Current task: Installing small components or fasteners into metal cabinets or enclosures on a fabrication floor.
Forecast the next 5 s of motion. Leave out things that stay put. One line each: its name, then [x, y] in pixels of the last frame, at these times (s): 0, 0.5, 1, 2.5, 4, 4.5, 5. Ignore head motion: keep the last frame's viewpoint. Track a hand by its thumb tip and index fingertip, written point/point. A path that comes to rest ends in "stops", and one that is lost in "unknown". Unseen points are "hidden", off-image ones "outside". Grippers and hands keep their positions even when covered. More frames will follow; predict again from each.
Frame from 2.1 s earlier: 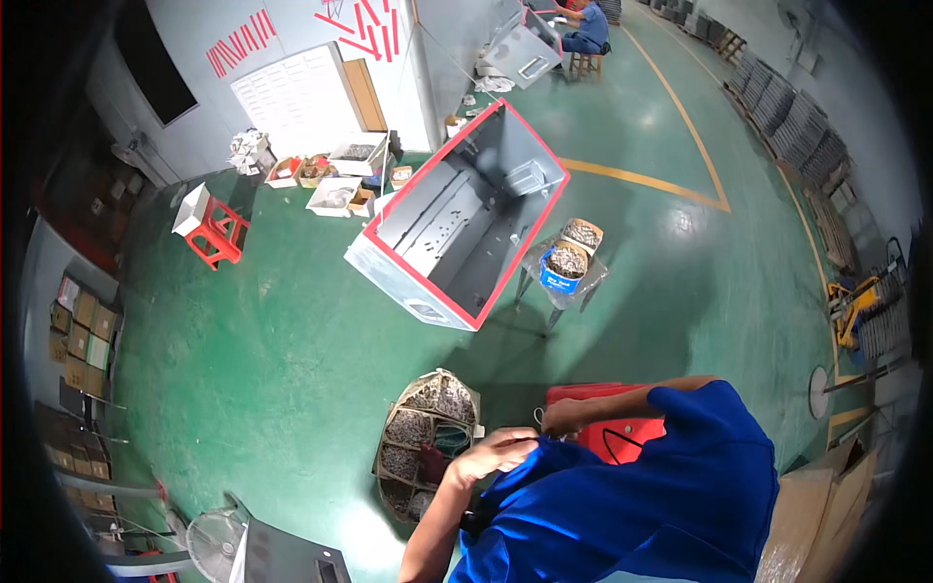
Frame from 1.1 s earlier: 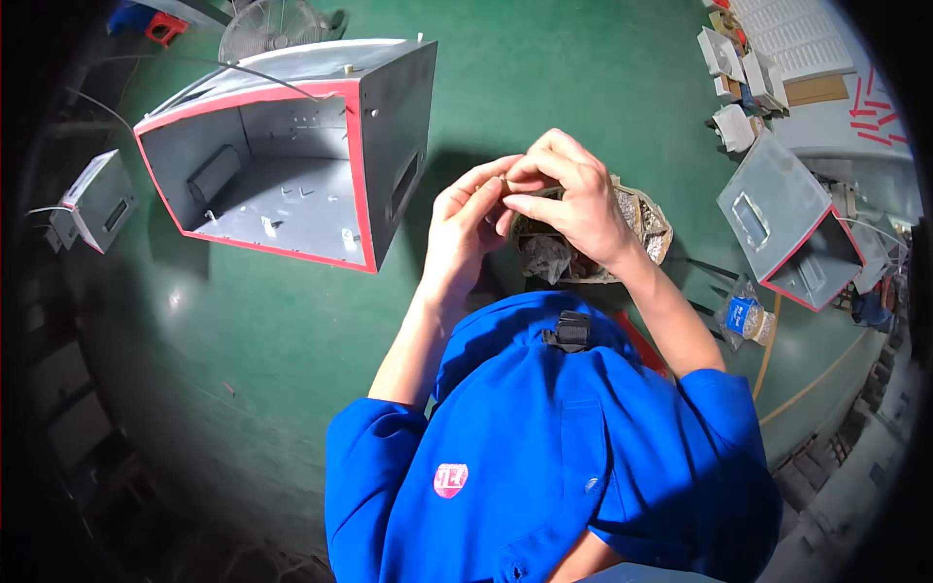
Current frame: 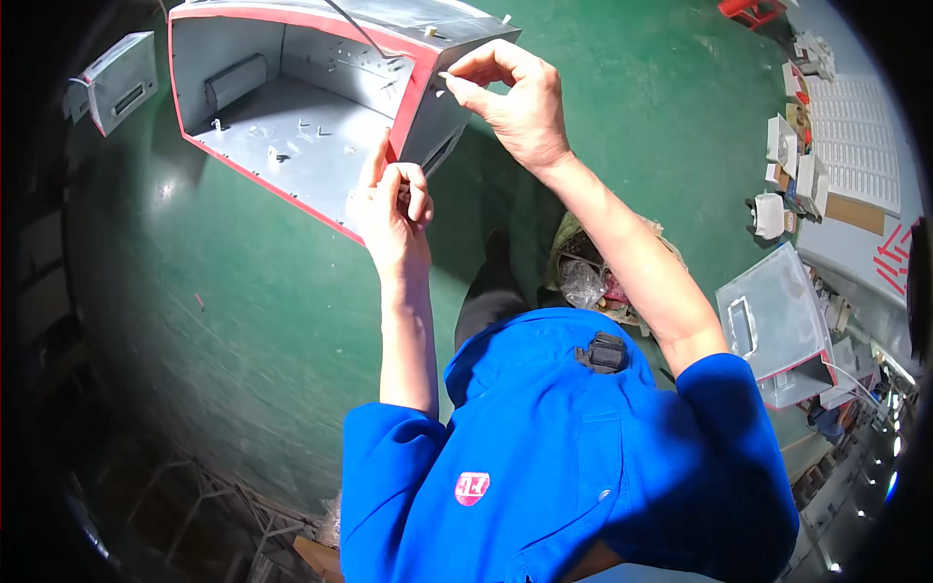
grey metal cabinet with red-taped rim: [321, 109] [324, 116] [347, 96] stops
grey metal cabinet with red-taped rim: [776, 328] [776, 328] [776, 328] [730, 307] [743, 298] [743, 300] [732, 337]
left hand: [393, 163]/[388, 130] [397, 157]/[395, 128] [526, 170]/[555, 163] [668, 340]/[677, 338] [670, 331]/[683, 331] [674, 336]/[680, 334] [690, 366]/[696, 358]
right hand: [453, 82]/[456, 73] [452, 62]/[461, 62] [560, 208]/[554, 191] [779, 318]/[785, 313] [785, 288]/[779, 265] [778, 279]/[777, 259] [804, 363]/[814, 360]

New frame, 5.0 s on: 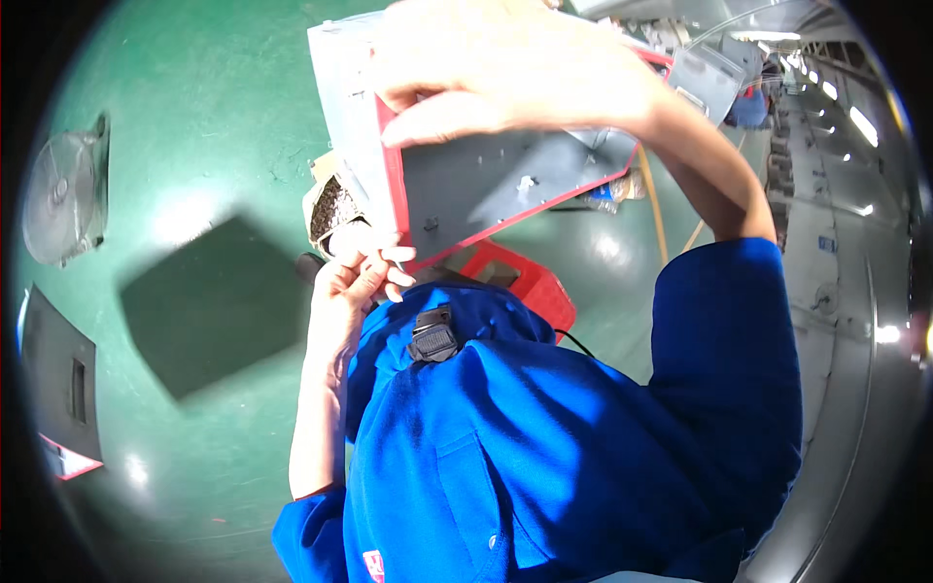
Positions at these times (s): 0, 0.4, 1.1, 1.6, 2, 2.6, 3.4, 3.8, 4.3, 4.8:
grey metal cabinet with red-taped rim: [466, 157] [428, 111] stops
grey metal cabinet with red-taped rim: [710, 80] [710, 80] [710, 80] [710, 80] [710, 80] [710, 80] [710, 80] [710, 80] [749, 118] [723, 107]
left hand: [382, 258]/[395, 237] [493, 264]/[485, 244] [541, 244]/[536, 241] [565, 244]/[569, 240] [594, 207]/[596, 207] [577, 197]/[579, 205] [593, 217]/[590, 224] [601, 196]/[599, 197] [636, 178]/[637, 173] [641, 163]/[641, 162]
right hand: [408, 129]/[451, 95] [504, 270]/[493, 260] [562, 240]/[558, 239] [638, 176]/[636, 173] [621, 186]/[619, 184] [615, 207]/[610, 209] [610, 230]/[611, 228] [686, 163]/[689, 162] [717, 106]/[721, 103] [704, 95]/[702, 92]

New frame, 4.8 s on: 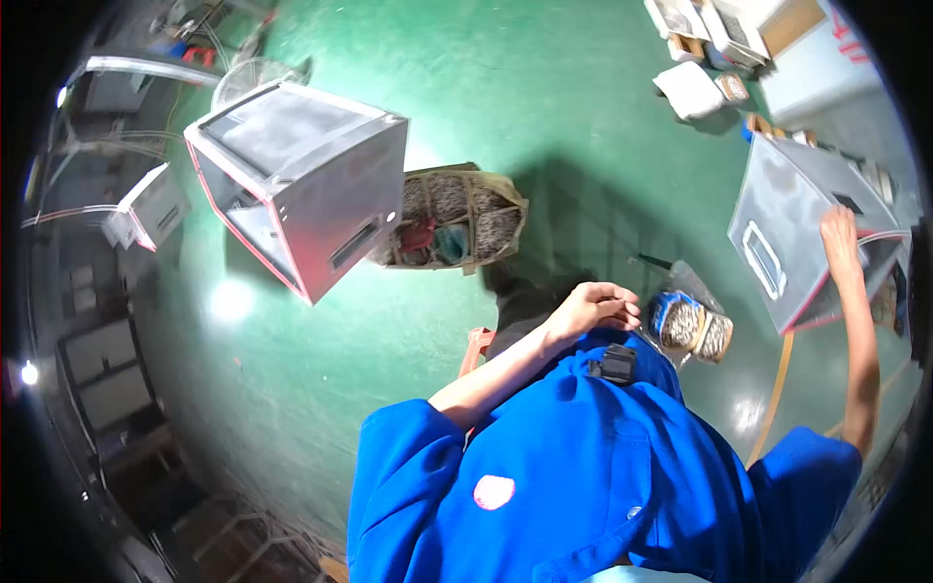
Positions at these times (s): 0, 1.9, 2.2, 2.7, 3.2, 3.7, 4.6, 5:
grey metal cabinet with red-taped rim: [809, 233] [760, 222] [765, 223] [782, 239] [782, 239] [782, 239] [722, 183] [731, 182]
left hand: [623, 301]/[635, 302] [632, 290]/[644, 282] [611, 282]/[623, 276] [603, 285]/[612, 282] [649, 268]/[651, 265] [636, 262]/[625, 249] [628, 273]/[604, 269] [641, 260]/[622, 253]
right hand: [834, 225]/[832, 219] [757, 166]/[766, 159] [749, 169]/[760, 158] [719, 331]/[727, 335] [704, 331]/[712, 330] [720, 353]/[720, 354] [668, 110]/[670, 111] [663, 117]/[678, 116]

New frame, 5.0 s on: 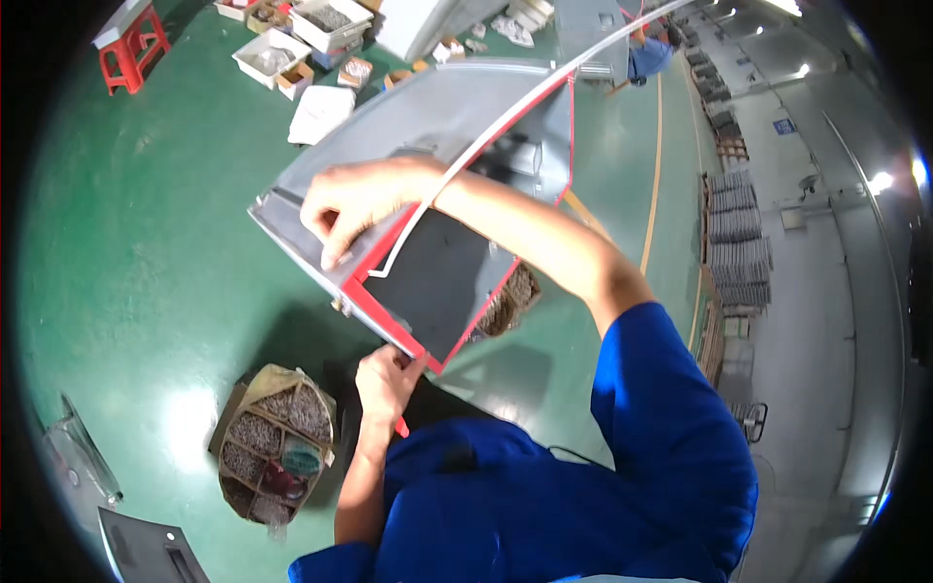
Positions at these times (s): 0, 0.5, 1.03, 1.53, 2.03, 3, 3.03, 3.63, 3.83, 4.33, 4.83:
grey metal cabinet with red-taped rim: [430, 211] [430, 233] [358, 306] [358, 306] [358, 306] [358, 306] [358, 306] [358, 306] [358, 306] [303, 392] [304, 403]
left hand: [424, 356]/[406, 364] [390, 359]/[370, 368] [406, 430]/[402, 438] [449, 408]/[446, 415] [458, 389]/[454, 394] [472, 412]/[497, 428] [472, 415]/[496, 428] [459, 446]/[473, 444] [464, 431]/[480, 436] [466, 416]/[476, 436] [472, 425]/[483, 447]
right hand: [335, 267]/[344, 242] [553, 195]/[542, 192] [479, 305]/[477, 285] [473, 294]/[476, 284] [484, 291]/[481, 288] [498, 454]/[493, 453] [495, 456]/[490, 454] [486, 490]/[484, 486] [491, 427]/[489, 423] [487, 327]/[482, 319] [490, 354]/[487, 346]

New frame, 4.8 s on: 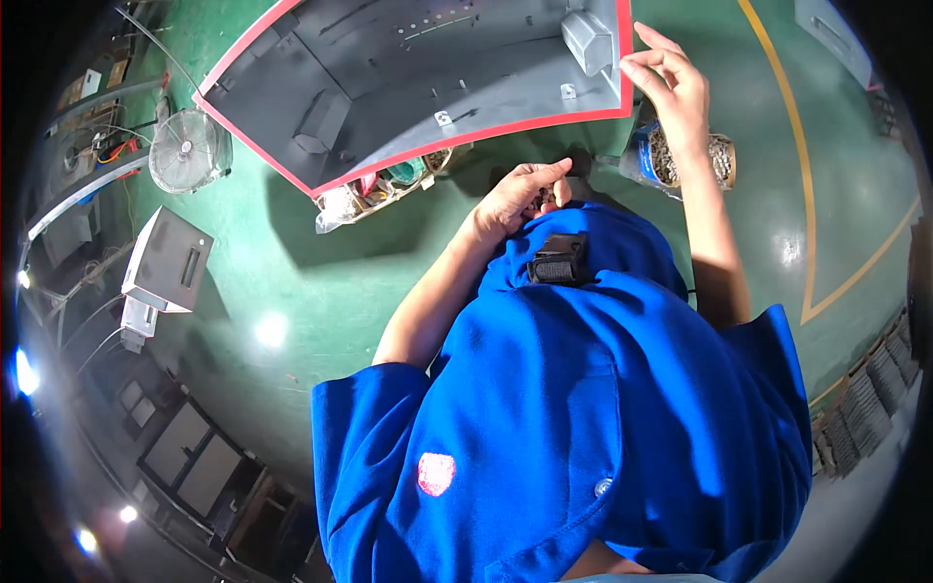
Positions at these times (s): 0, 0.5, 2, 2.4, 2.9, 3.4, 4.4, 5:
grey metal cabinet with red-taped rim: [423, 73] [261, 111] stops
handful of small plugs: [541, 200] [555, 190] [629, 97] [534, 188] [546, 171] [541, 164] hidden hidden
left hand: [565, 160]/[559, 198] [552, 148]/[573, 168] [594, 103]/[586, 140] [543, 143]/[538, 174] [559, 123]/[568, 145] [559, 129]/[564, 151] [494, 132]/[514, 133] [451, 146]/[471, 150]
right hand: [627, 67]/[629, 61] [565, 168]/[578, 160] unknown

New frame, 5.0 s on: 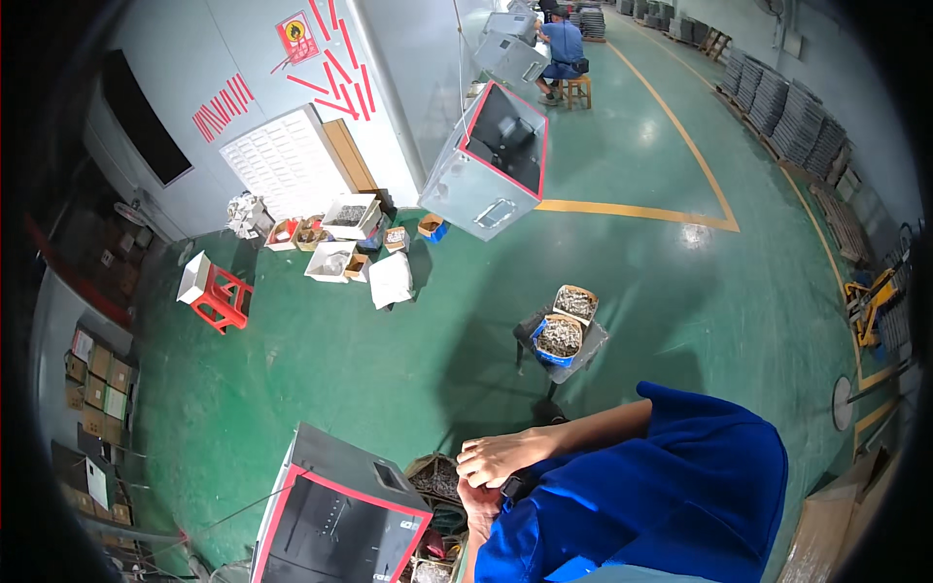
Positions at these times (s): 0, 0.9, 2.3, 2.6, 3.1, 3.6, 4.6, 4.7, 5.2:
red plastic stool: hidden hidden [610, 443] [614, 470] [609, 482] [579, 428] [585, 406] stops
left hand: [463, 467]/[475, 460] [461, 470]/[475, 462] [501, 397]/[497, 417] [516, 440]/[504, 454] [502, 460]/[490, 473] [511, 425]/[514, 439] [515, 419]/[530, 425] [512, 423]/[526, 428] [509, 431]/[520, 429]
right hand: [490, 489]/[488, 480] [479, 494]/[488, 483] [579, 432]/[586, 434] [601, 472]/[618, 463] [585, 485]/[604, 481] [546, 443]/[549, 446] [532, 426]/[526, 419] [527, 430]/[522, 423] [522, 435]/[522, 433]

